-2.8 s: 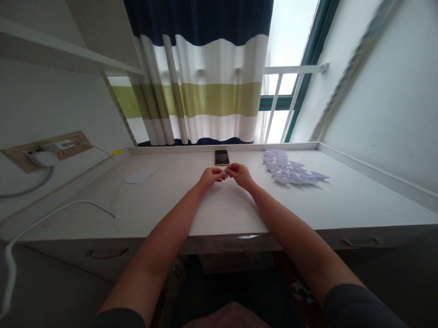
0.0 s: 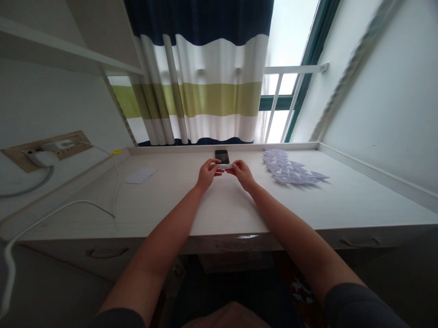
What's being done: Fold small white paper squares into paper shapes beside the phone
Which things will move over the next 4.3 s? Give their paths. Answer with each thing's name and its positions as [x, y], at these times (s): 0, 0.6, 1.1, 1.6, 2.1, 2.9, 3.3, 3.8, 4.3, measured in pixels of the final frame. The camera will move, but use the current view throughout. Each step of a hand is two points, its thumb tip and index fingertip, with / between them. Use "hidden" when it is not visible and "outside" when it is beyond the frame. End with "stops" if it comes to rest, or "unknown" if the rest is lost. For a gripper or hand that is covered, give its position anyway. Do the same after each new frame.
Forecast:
left hand: [220, 164]/[220, 164] [224, 168]/[221, 168] [226, 168]/[222, 167] [226, 168]/[222, 166] [225, 168]/[223, 171] [227, 170]/[224, 171] [226, 169]/[224, 171] [224, 166]/[224, 169] [221, 165]/[220, 165]
right hand: [231, 163]/[234, 164] [229, 164]/[230, 163] [225, 168]/[227, 167] [226, 168]/[229, 166] [225, 169]/[227, 169] [225, 169]/[227, 173] [227, 167]/[228, 169] [229, 163]/[228, 167] [225, 172]/[226, 169]

